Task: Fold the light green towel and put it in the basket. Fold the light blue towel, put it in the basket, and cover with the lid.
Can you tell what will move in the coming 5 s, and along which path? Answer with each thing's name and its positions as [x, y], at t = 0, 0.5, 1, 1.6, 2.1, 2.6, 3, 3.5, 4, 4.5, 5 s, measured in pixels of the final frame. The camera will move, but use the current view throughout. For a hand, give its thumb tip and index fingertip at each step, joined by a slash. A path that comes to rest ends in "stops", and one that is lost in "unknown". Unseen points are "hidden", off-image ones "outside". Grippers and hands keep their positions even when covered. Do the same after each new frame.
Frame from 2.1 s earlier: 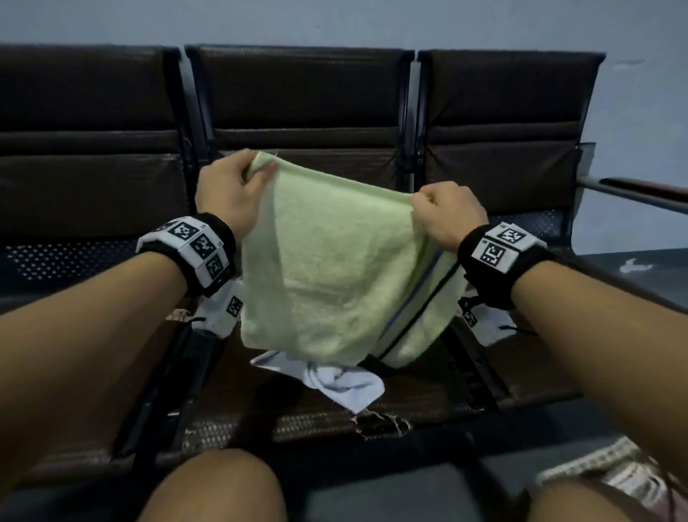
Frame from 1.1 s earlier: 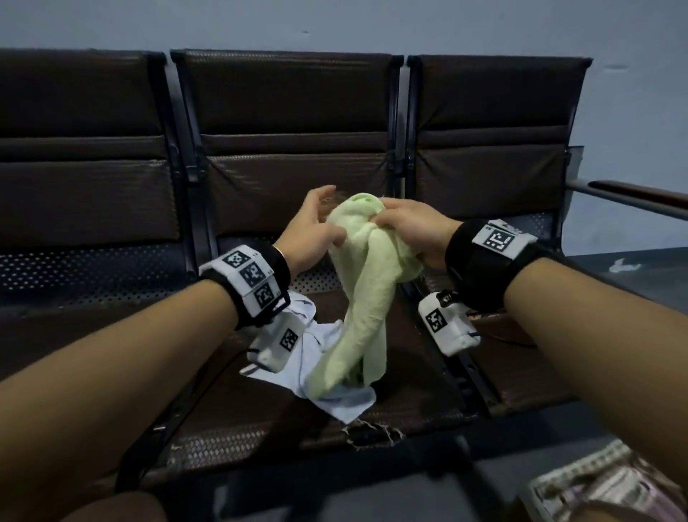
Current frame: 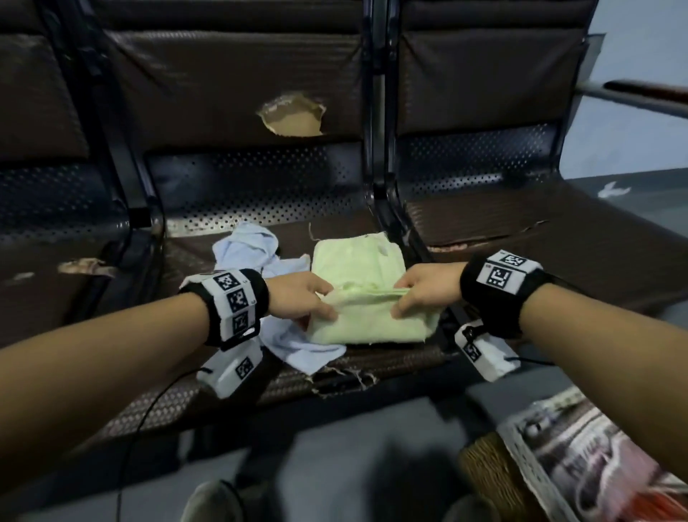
light green towel: [363, 293] [361, 272] [356, 277] [367, 294] [360, 294] [398, 264] outside outside outside outside hidden
light blue towel: [269, 282] [269, 282] [269, 282] [269, 282] [269, 282] [269, 282] [269, 282] [269, 282] [269, 282] [269, 282] [271, 302]
left hand: [335, 317]/[331, 315] [330, 258]/[331, 253] [348, 287]/[339, 272] [333, 272]/[321, 273] [339, 316]/[333, 281] [381, 229]/[365, 216] [634, 328]/[622, 337] outside outside [529, 339]/[528, 337] [271, 306]/[269, 293]
right hand: [393, 315]/[404, 315] [378, 243]/[378, 238] [371, 321]/[366, 281] [397, 273]/[403, 280] [363, 318]/[368, 278] [390, 275]/[390, 270] [636, 343]/[616, 316] outside outside [527, 335]/[527, 331] [299, 303]/[305, 300]

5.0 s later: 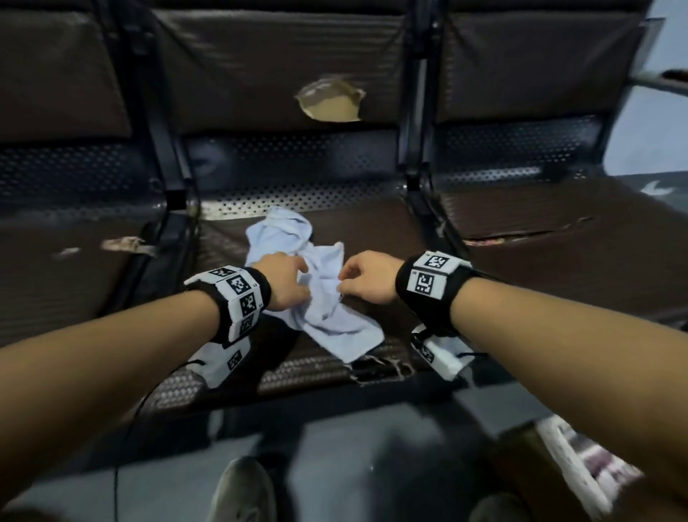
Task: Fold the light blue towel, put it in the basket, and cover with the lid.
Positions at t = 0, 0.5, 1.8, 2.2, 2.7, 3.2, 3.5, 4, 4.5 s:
light blue towel: [317, 285] [308, 282] [375, 290] [365, 276] [353, 276] [369, 286] [370, 281] [360, 246] [342, 255]
left hand: [308, 291]/[304, 278] [290, 315]/[294, 262] [363, 217]/[359, 227] [310, 200]/[327, 194] [338, 194]/[347, 204] [394, 232]/[378, 204] [370, 203]/[368, 207] [343, 145]/[330, 160] [285, 155]/[298, 150]
right hand: [338, 289]/[343, 287] [328, 263]/[326, 272] [393, 218]/[393, 216] [408, 207]/[408, 220] [404, 264]/[405, 271] [391, 209]/[382, 209] [397, 241]/[399, 230] [380, 152]/[385, 131] [386, 242]/[366, 252]

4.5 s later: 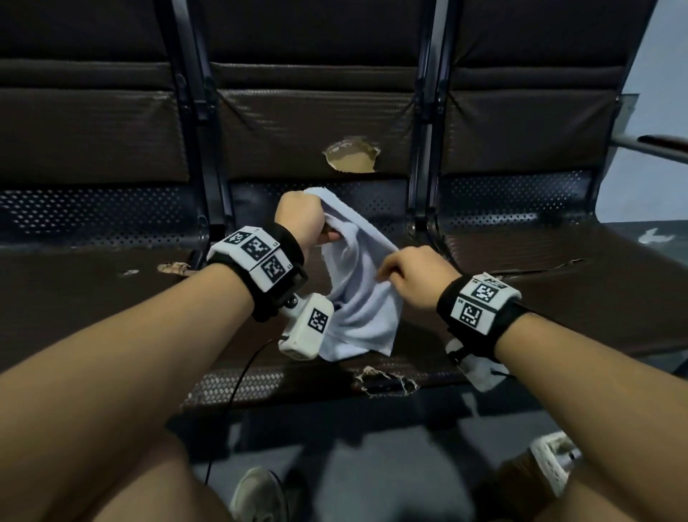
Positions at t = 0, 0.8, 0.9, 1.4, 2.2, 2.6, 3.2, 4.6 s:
light blue towel: [358, 282] [364, 267] [366, 267] [360, 269] [363, 275] [368, 280] [357, 287] [372, 246]
left hand: [317, 204]/[327, 199] [348, 194]/[354, 192] [337, 197]/[333, 194] [300, 205]/[314, 213] [267, 226]/[288, 214] [287, 238]/[295, 223] [278, 211]/[281, 230] [350, 187]/[366, 184]
right hand: [394, 272]/[378, 280] [367, 272]/[383, 292] [383, 260]/[385, 276] [398, 277]/[388, 267] [429, 263]/[449, 276] [439, 262]/[452, 278] [433, 292]/[434, 299] [389, 172]/[373, 175]

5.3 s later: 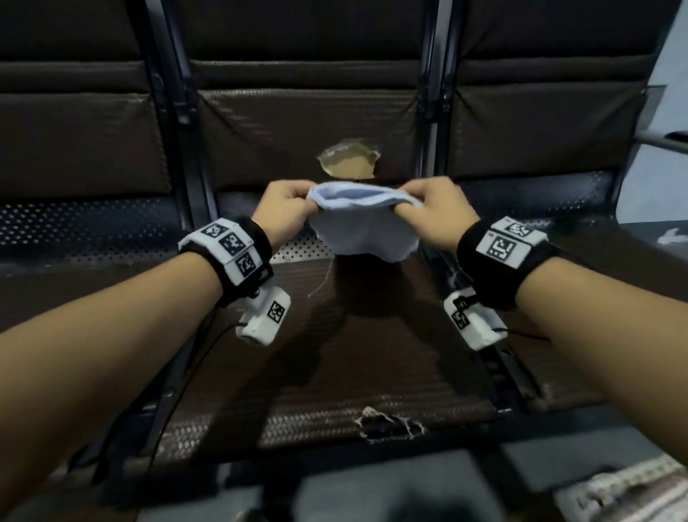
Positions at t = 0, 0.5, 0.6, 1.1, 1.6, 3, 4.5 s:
light blue towel: [363, 219] [361, 353] [362, 353] [350, 318] [351, 326] [346, 330] outside
left hand: [317, 212]/[334, 202] [322, 367]/[321, 367] [325, 358]/[328, 358] [304, 291]/[310, 296] [322, 371]/[328, 331] [334, 333]/[323, 314] outside/[686, 493]
right hand: [400, 203]/[388, 207] [393, 373]/[411, 379] [396, 365]/[396, 363] [374, 279]/[369, 269] [381, 369]/[374, 332] [347, 359]/[354, 313] outside

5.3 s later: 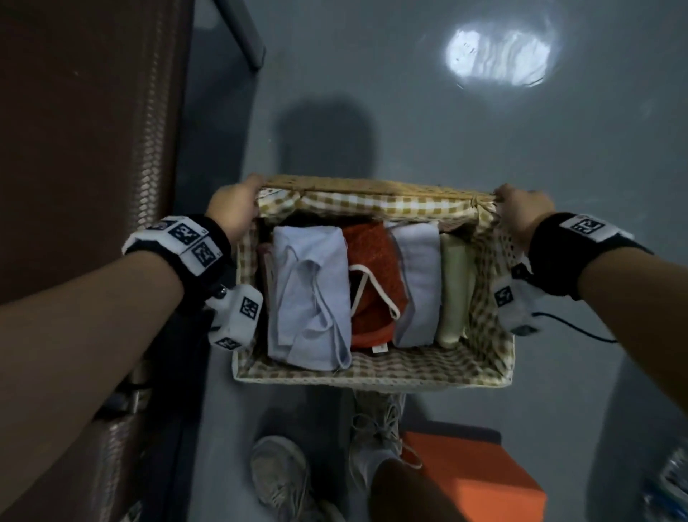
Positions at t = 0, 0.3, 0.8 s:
woven wicker basket lid: [378, 186] [393, 89] [393, 280]
left hand: [264, 177]/[264, 199] [258, 184]/[268, 175] [232, 270]/[242, 280]
right hand: [496, 204]/[497, 201] [518, 180]/[517, 176] [570, 299]/[552, 289]

